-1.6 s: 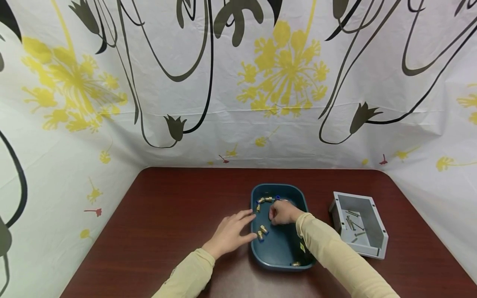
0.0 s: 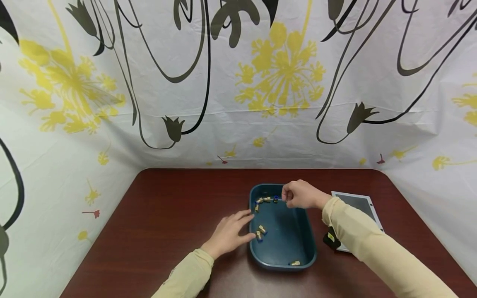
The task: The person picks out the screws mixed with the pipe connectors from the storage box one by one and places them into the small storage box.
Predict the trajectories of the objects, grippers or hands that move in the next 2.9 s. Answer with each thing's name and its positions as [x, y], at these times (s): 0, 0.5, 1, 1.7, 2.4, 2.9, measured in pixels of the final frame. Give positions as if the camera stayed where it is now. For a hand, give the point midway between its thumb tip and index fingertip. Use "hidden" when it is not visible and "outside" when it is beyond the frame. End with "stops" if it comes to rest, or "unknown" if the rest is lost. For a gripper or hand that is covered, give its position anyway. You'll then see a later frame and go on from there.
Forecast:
small dark metal screw: [285, 201] [302, 197] [321, 195] [339, 195] hidden hidden
right hand: [291, 203] [308, 198] [327, 195] [345, 195] [352, 198] unknown

